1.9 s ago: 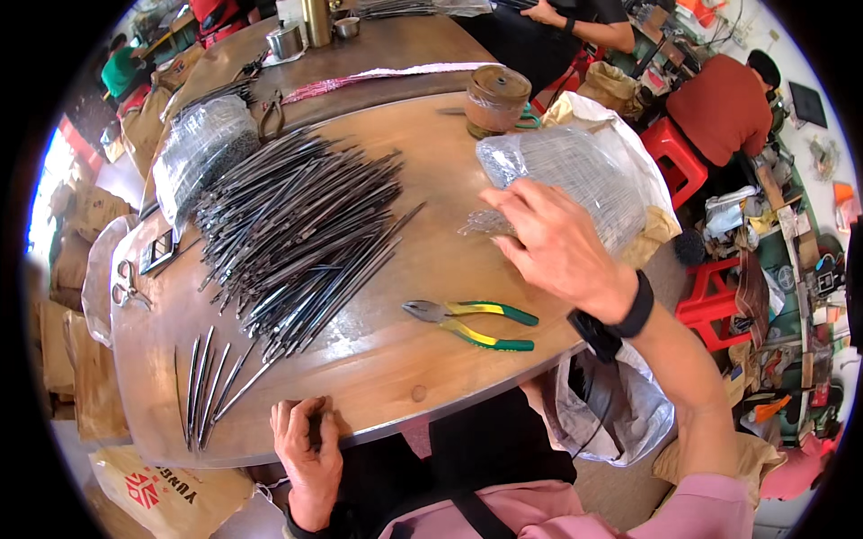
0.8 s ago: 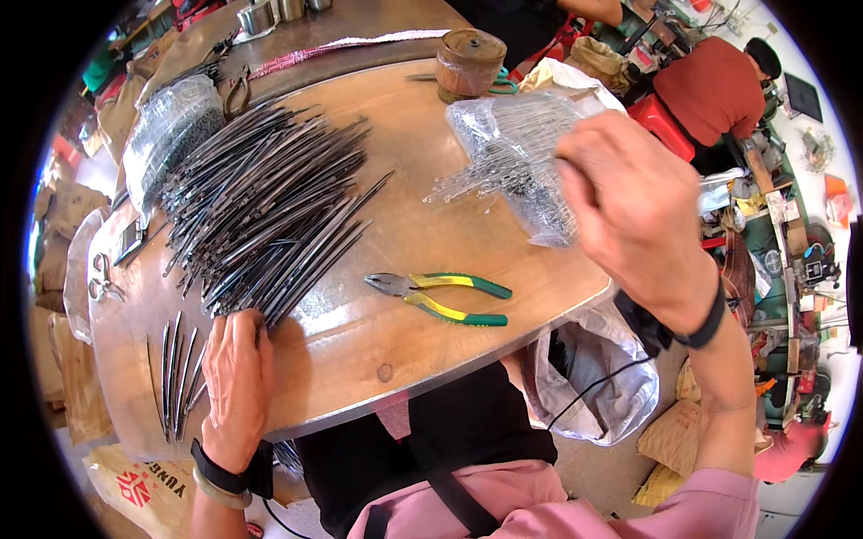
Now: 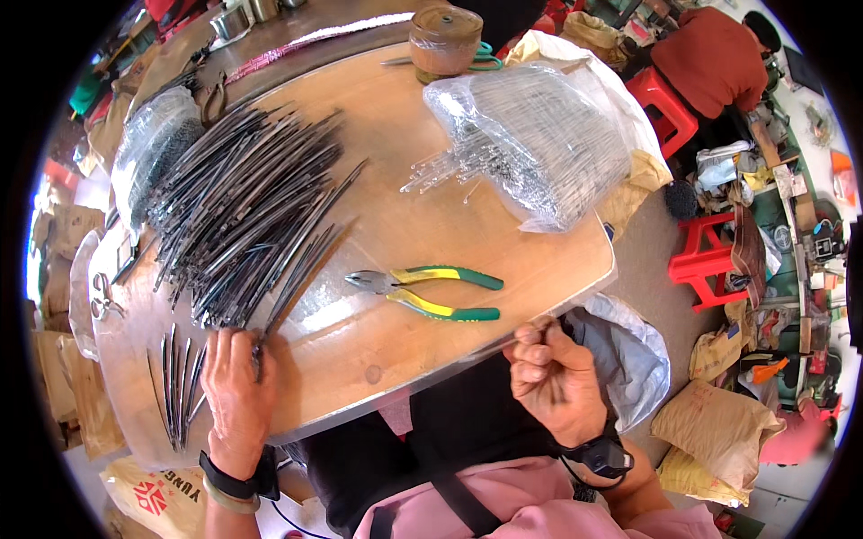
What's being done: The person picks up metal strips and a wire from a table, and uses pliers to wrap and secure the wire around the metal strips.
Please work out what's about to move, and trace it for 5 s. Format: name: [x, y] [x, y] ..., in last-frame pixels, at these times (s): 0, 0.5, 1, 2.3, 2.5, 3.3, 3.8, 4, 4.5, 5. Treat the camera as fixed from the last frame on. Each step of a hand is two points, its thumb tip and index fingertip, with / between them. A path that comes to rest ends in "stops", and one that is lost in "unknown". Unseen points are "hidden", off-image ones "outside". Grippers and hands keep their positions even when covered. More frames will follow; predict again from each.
yellow and green pliers: [421, 290] [421, 290] [421, 290] [421, 290] [421, 290] [421, 290] [420, 288] [425, 292] [441, 408] [370, 414]
hinged dark metal strip: [297, 283] [298, 282] [230, 330] [363, 416] [388, 418] [378, 448] [337, 411] [327, 409] [389, 435] [311, 433]
thin silver wire: [567, 311] [485, 438] [436, 437] [463, 401] [435, 422] [418, 440] hidden hidden hidden hidden
left hand: [259, 350]/[252, 345] [267, 350]/[258, 331] [255, 417]/[267, 411] [412, 451]/[402, 439] [418, 467]/[415, 459] [389, 449]/[404, 420] [365, 407]/[382, 412] [355, 404]/[369, 403] [376, 422]/[367, 422] [310, 434]/[299, 432]
right hand: [558, 330]/[547, 325] [553, 344]/[542, 348] [527, 358]/[522, 358] [541, 364]/[548, 350] [488, 392]/[481, 387] [448, 421]/[433, 412] [437, 331]/[446, 293] [444, 329]/[459, 305] [459, 449]/[444, 409] [408, 433]/[405, 401]

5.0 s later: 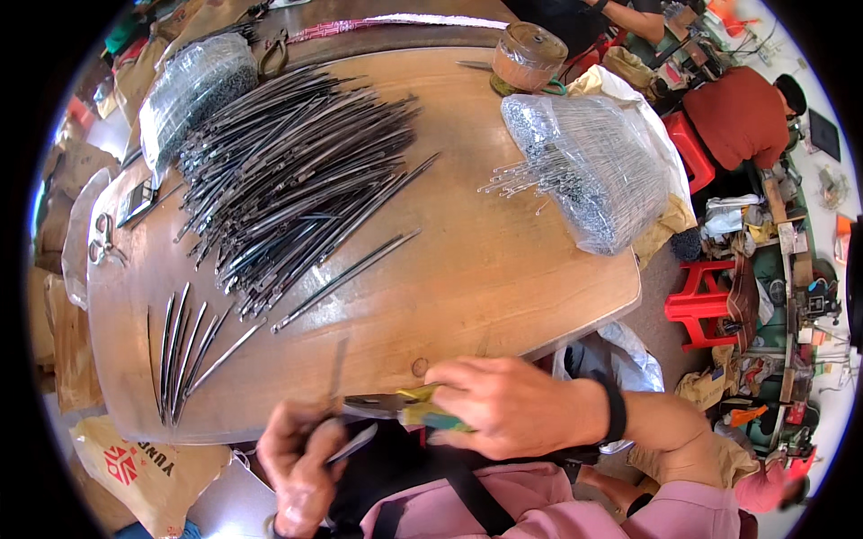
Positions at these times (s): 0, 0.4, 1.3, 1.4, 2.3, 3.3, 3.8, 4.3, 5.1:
yellow and green pliers: [415, 408] [529, 225] [522, 261] [480, 317] [649, 368] [625, 311] [573, 350] [456, 391] [514, 413]
hinged dark metal strip: [337, 424] [222, 353] [219, 363] stops
hinged dark metal strip: [345, 278] [345, 278] [364, 316] [359, 318] [342, 322] [342, 418] [401, 435] [397, 431] [432, 436]
thin silver wire: hidden hidden hidden hidden hidden [499, 408] [485, 418] [455, 435] hidden
left hand: [332, 425]/[320, 422] [202, 382]/[183, 358] [319, 401]/[321, 377] [314, 396]/[316, 377] [281, 390]/[280, 393] [426, 448]/[426, 433] [440, 460]/[442, 453] [435, 470]/[440, 461] [425, 439]/[423, 435]
right hand: [448, 430]/[449, 397] [565, 240]/[562, 227] [560, 262]/[563, 247] [533, 311]/[536, 293] [641, 380]/[659, 364] [591, 363]/[586, 346] [544, 394]/[542, 381] [503, 407]/[490, 387] [514, 431]/[511, 416]

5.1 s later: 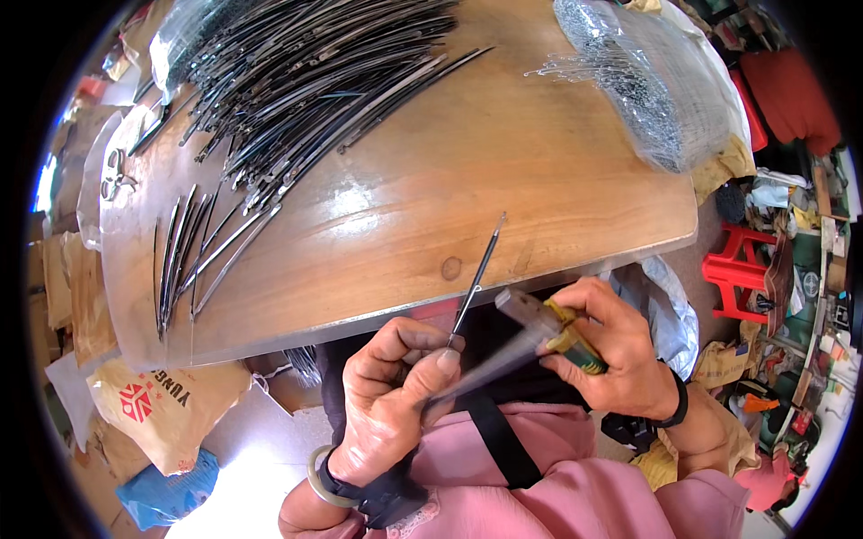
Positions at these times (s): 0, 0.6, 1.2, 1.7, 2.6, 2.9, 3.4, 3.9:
yellow and green pliers: [560, 333] [488, 330] [474, 307] [558, 222] [613, 206] [679, 94] [564, 90] [579, 100]
hinged dark metal strip: [461, 350] [431, 316] [352, 287] [146, 282] hidden hidden hidden hidden
small bunch of dark metal strips: [179, 256] [179, 256] [179, 256] [179, 256] [192, 257] [175, 256] [169, 275] [173, 288]
left hand: [452, 354]/[451, 349] [417, 317]/[410, 319] [370, 270]/[385, 270] [162, 322]/[169, 296] [189, 291]/[170, 261] [181, 278]/[144, 245] [167, 294]/[159, 287] [307, 195]/[304, 178]
right hand: [555, 357]/[554, 338] [501, 376]/[506, 331] [462, 355]/[464, 326] [523, 268]/[537, 266] [587, 270]/[581, 259] [651, 132]/[653, 104] [607, 126]/[612, 107] [620, 130]/[626, 118]

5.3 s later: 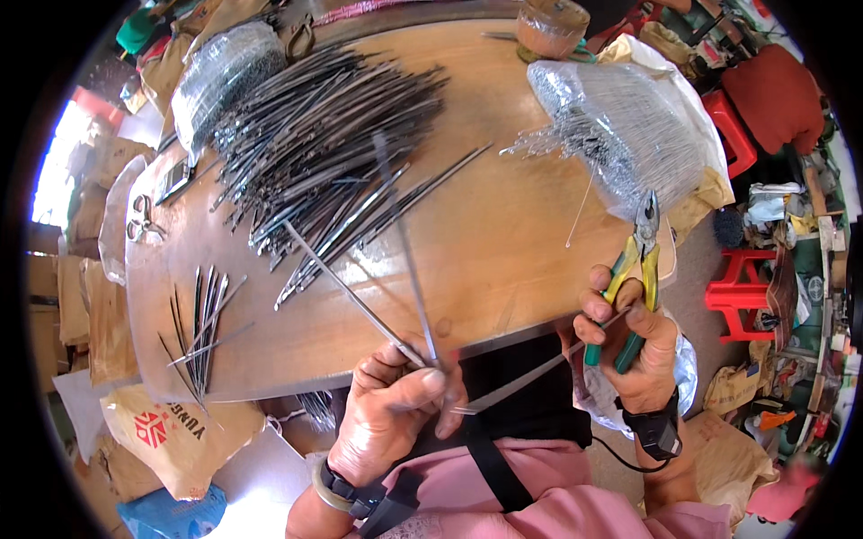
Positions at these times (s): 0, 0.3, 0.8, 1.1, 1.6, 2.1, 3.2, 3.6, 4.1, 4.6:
yellow and green pliers: [636, 269] [658, 259] [468, 318] [462, 335] [454, 375] [507, 384] [550, 241] [561, 239] [741, 193] [703, 274]
hinged dark metal strip: [398, 337] [404, 364] [401, 360] [401, 358] [425, 346] [453, 395] [271, 328] stops
hinged dark metal strip: hidden [424, 192] [424, 192] [424, 192] [424, 192] [424, 192] [424, 192] [437, 186] [433, 193] [324, 330]
thin silver wire: [533, 375] [523, 344] [463, 365] [461, 375] hidden hidden hidden hidden hidden hidden
thin silver wire: hidden hidden hidden hidden hidden hidden hidden hidden [659, 185] [612, 250]
left hand: [434, 376]/[442, 365] [445, 393]/[441, 380] [441, 409]/[439, 410] [443, 416]/[444, 414] [448, 385]/[461, 383] [446, 378]/[451, 385] [229, 346]/[209, 325] [374, 258]/[371, 234] [361, 244]/[361, 234] [320, 410]/[319, 377]
right hand: [644, 309]/[631, 300] [609, 314]/[614, 302] [522, 338]/[509, 315] [517, 346]/[500, 331] [504, 379]/[491, 358] [515, 421]/[506, 377] [594, 251]/[595, 237] [600, 247]/[605, 233] [699, 214]/[705, 205] [707, 291]/[696, 279]

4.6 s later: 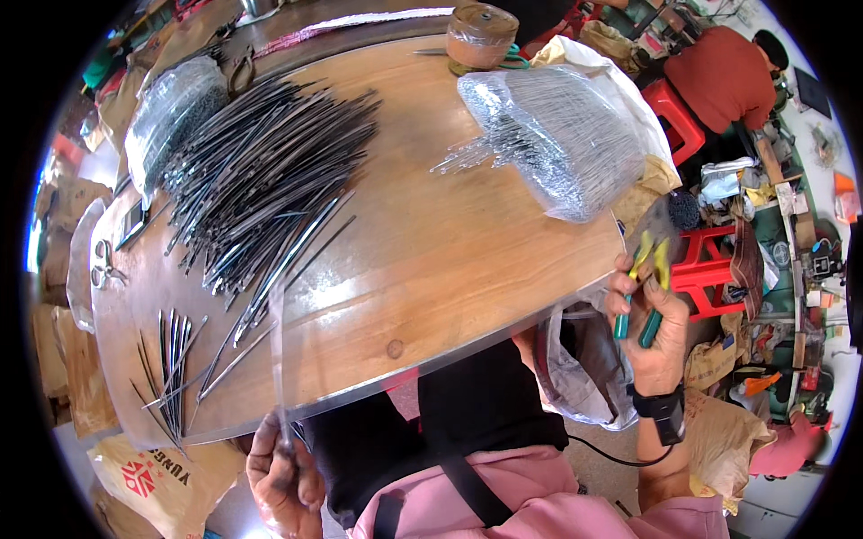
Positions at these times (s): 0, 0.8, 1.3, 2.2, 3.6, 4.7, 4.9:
yellow and green pliers: [649, 263] [572, 271] [580, 270] [423, 393] [431, 332] [444, 308] [445, 294]
hinged dark metal strip: [279, 364] [357, 399] [365, 411] [390, 454] [165, 401] [201, 360] hidden
thin silver wire: [548, 254] [462, 376] [457, 379] [415, 428] hidden hidden hidden
left hand: [287, 442]/[283, 410] [402, 416]/[399, 408] [399, 431]/[395, 429] [380, 429]/[398, 407] [182, 399]/[184, 385] [198, 404]/[182, 380] [162, 424]/[152, 403]
right hand: [655, 279]/[643, 269] [548, 327]/[545, 313] [533, 328]/[524, 288] [477, 394]/[460, 382] [422, 384]/[431, 361] [433, 356]/[450, 349] [436, 348]/[457, 344]

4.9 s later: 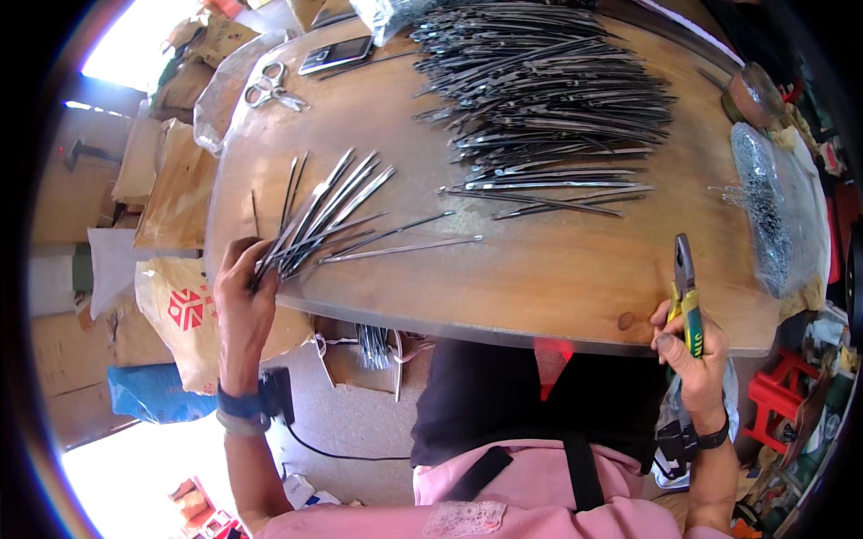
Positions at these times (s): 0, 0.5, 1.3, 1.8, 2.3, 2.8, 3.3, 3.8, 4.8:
yellow and green pliers: [686, 296] [685, 293] [689, 305] [691, 305] [690, 306] [684, 318] [824, 245] [715, 187] [808, 176]
hinged dark metal strip: [398, 248] [398, 248] [380, 228] [400, 236] [400, 236] [400, 236] [400, 236] hidden hidden
hinged dark metal strip: hidden hidden hidden [570, 206] [570, 206] [570, 206] [585, 198] [560, 196] [604, 245]
small bunch of dark metal strips: [313, 216] [336, 200] [343, 199] [327, 210] [327, 210] [372, 192] [358, 208] stops
left hand: [271, 273]/[271, 246] [310, 245]/[309, 224] [328, 233]/[314, 223] [287, 215]/[285, 207] [327, 211]/[325, 194] [386, 187]/[382, 166] [503, 226]/[513, 205] [482, 231]/[491, 213] [555, 304]/[552, 295]
right hand: [660, 338]/[667, 343] [664, 330]/[665, 339] [660, 341]/[666, 344] [661, 343]/[667, 345] [661, 344]/[667, 343] [654, 354]/[662, 350] [793, 270]/[796, 262] [737, 226]/[742, 214] [806, 233]/[820, 217]

